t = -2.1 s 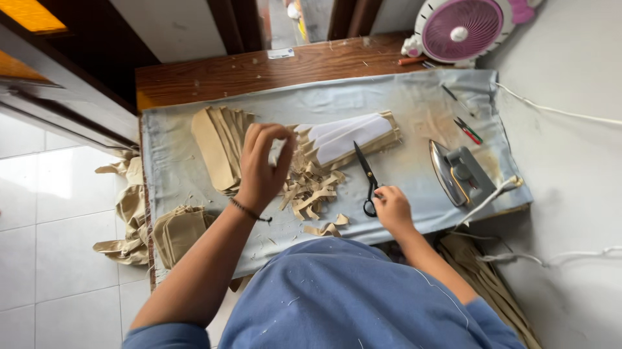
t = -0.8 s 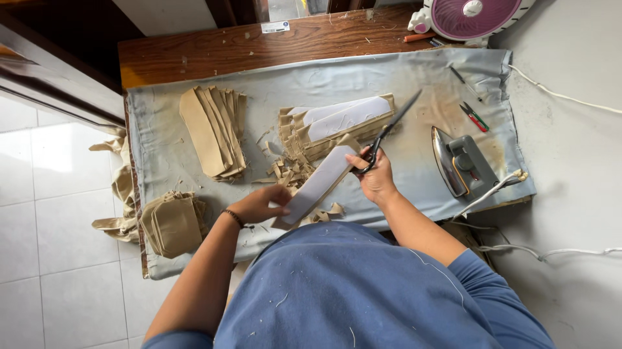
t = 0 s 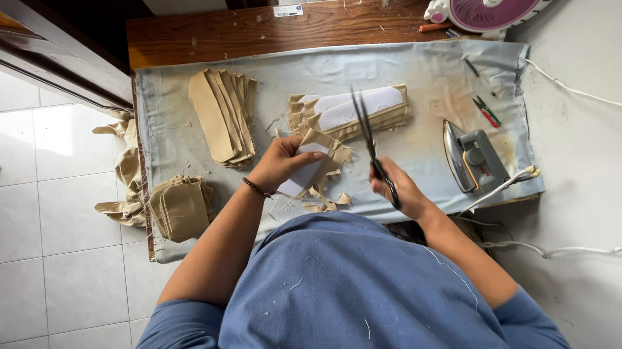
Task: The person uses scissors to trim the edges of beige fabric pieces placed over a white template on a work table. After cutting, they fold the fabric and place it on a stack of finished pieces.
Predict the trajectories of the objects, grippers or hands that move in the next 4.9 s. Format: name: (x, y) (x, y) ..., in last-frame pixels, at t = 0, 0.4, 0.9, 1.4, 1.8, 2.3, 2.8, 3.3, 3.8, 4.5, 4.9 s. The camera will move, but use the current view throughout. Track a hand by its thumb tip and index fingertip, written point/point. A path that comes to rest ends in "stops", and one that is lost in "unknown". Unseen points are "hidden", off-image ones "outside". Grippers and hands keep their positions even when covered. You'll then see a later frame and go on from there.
large black scissors: (371, 148) (366, 175) (372, 179) (373, 183) (373, 183) (373, 182) (378, 185) (374, 182) (378, 187) (390, 180) (390, 184)
beige fabric piece with white lining: (310, 163) (306, 166) (310, 168) (310, 172) (312, 175) (316, 174) (312, 183) (326, 178) (324, 180) stops
left hand: (325, 156)/(319, 154) (322, 158)/(314, 157) (322, 156)/(316, 157) (323, 158)/(315, 161) (327, 160)/(317, 164) (331, 162)/(323, 163) (331, 174)/(325, 171) (339, 162)/(334, 163) (339, 164)/(334, 166) (341, 169)/(336, 168) (344, 170)/(338, 169)
right hand: (365, 181)/(369, 174) (378, 215)/(395, 199) (383, 211)/(397, 200) (381, 212)/(401, 204) (381, 210)/(403, 207) (379, 210)/(401, 209) (388, 217)/(412, 205) (378, 215)/(393, 209) (384, 220)/(400, 212) (403, 211)/(424, 202) (401, 209)/(422, 206)

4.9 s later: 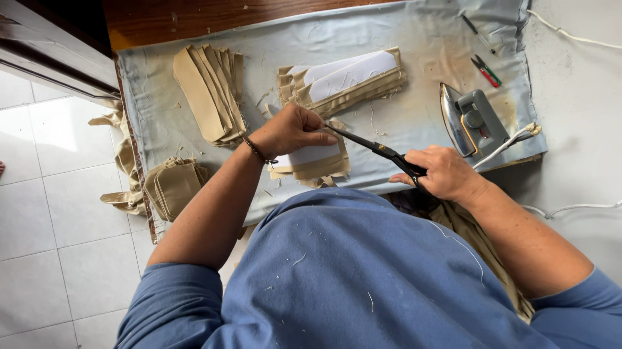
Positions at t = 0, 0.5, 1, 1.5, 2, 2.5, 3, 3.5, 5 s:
large black scissors: (382, 150) (389, 87) (431, 113) (343, 148) (339, 144) (346, 148) (355, 149) (378, 147) (392, 152)
beige fabric piece with white lining: (312, 155) (332, 152) (324, 133) (289, 130) (298, 134) (302, 136) (310, 141) (316, 148) (329, 155)
left hand: (332, 138)/(326, 137) (334, 161)/(332, 133) (290, 123)/(278, 111) (296, 116)/(287, 121) (309, 115)/(299, 123) (313, 116)/(304, 123) (322, 121)/(312, 128) (337, 131)/(330, 136) (350, 142)/(343, 144)
right hand: (394, 175)/(415, 170) (358, 133)/(376, 126) (387, 147)/(404, 147) (355, 182)/(368, 172) (350, 174)/(366, 172) (353, 178)/(370, 180) (356, 180)/(374, 183) (384, 179)/(402, 172) (381, 179)/(403, 180)

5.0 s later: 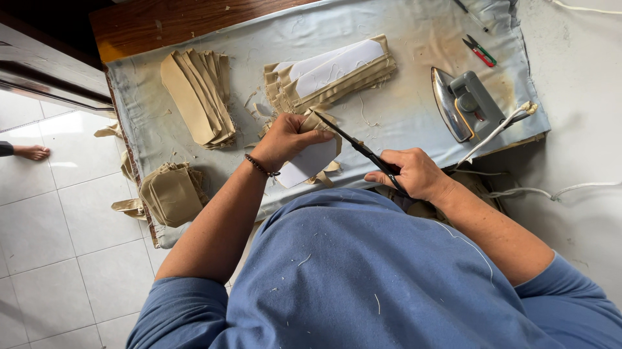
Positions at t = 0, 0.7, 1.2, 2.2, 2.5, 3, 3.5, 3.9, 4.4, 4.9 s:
large black scissors: (359, 146) (359, 138) (347, 137) (369, 132) (345, 137) stops
beige fabric piece with white lining: (311, 152) (311, 148) (308, 148) (301, 125) (301, 130) (306, 137) (316, 132) (313, 140) (318, 143) (308, 143)
left hand: (330, 138)/(325, 140) (320, 124)/(321, 123) (315, 121)/(318, 125) (265, 108)/(274, 107) (254, 109)/(263, 106) (245, 123)/(228, 113) (314, 128)/(308, 124) (287, 114)/(306, 101) (295, 132)/(301, 121) (302, 153)/(298, 100)
right hand: (368, 173)/(391, 172) (370, 172)/(390, 159) (363, 163)/(387, 161) (370, 158)/(384, 153) (342, 143)/(339, 119) (331, 126)/(336, 105) (329, 119)/(342, 114) (320, 131)/(319, 123) (323, 126)/(326, 121) (314, 130)/(318, 127)

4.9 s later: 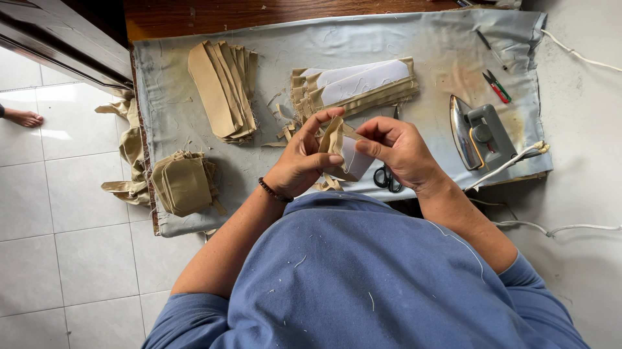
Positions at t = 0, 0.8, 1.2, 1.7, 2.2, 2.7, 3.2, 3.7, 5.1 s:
beige fabric piece with white lining: (347, 151) (356, 124) (354, 112) (351, 143) (352, 134) (387, 138) (335, 138) (341, 148) (353, 137)
left hand: (343, 161)/(343, 108) (348, 134)/(344, 124) (359, 149)/(357, 134) (355, 145)/(350, 138) (365, 156)/(371, 151) (340, 186)/(340, 170) (343, 126)/(325, 113) (344, 149)/(331, 106) (340, 130)/(345, 121)
right hand: (354, 139)/(357, 137) (360, 132)/(375, 131) (372, 117)/(381, 126) (360, 141)/(364, 142) (358, 135)/(360, 126) (434, 100)/(427, 92) (368, 139)/(362, 111) (356, 123)/(352, 126) (350, 139)/(364, 123)

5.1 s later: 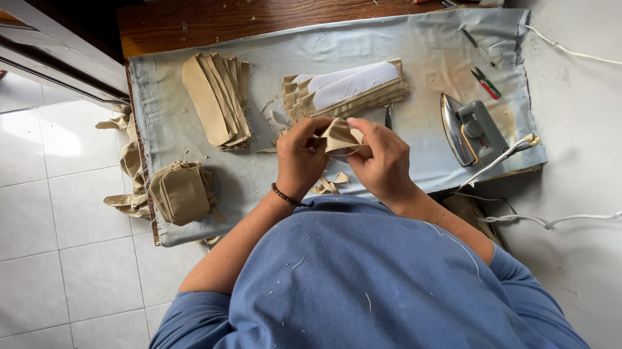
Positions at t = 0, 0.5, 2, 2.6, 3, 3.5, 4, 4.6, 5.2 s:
beige fabric piece with white lining: (341, 138) (354, 128) (345, 130) (344, 128) (353, 118) (365, 110) (358, 115) (341, 120) (326, 157)
left hand: (329, 131)/(332, 122) (345, 136)/(340, 114) (340, 116)/(339, 116) (337, 112)/(337, 110) (338, 141)/(329, 121) (326, 135)/(317, 123) (298, 106)/(296, 110) (276, 107)/(278, 107) (309, 159)/(306, 127)
right hand: (337, 140)/(350, 123) (357, 125)/(366, 122) (351, 114)/(356, 116) (350, 107)/(354, 111) (381, 83)/(381, 92) (417, 71)/(420, 76) (421, 89)/(420, 97) (405, 97)/(405, 105) (337, 136)/(342, 134)

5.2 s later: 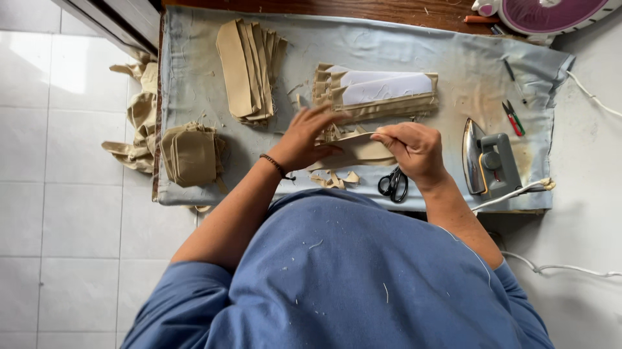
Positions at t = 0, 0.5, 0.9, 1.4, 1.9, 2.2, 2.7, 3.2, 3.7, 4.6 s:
large black scissors: (399, 164) (399, 164) (409, 155) (405, 165) (430, 173) (442, 168) (418, 170) (414, 162) (408, 161) (406, 162)
beige fabric piece with white lining: (356, 148) (241, 48) (248, 69) stops
beige fabric piece with white lining: (387, 93) (387, 93) (387, 93) (394, 90) (437, 73) (430, 93) (389, 120) (383, 106) (374, 99) (382, 117)
left hand: (335, 146)/(342, 114) (238, 62)/(228, 52) (338, 94)/(340, 91) (403, 91)/(404, 76) (437, 78)/(431, 67) (425, 100)/(426, 85) (395, 115)/(386, 106) (388, 100)/(379, 91) (377, 96)/(366, 86) (387, 116)/(379, 103)
right hand: (374, 130)/(378, 129) (388, 124)/(387, 116) (386, 175)/(398, 170) (397, 196)/(409, 184) (419, 194)/(423, 191) (441, 199)/(432, 188) (415, 205)/(423, 199) (409, 197)/(421, 195) (404, 193)/(418, 194) (400, 193)/(417, 198)

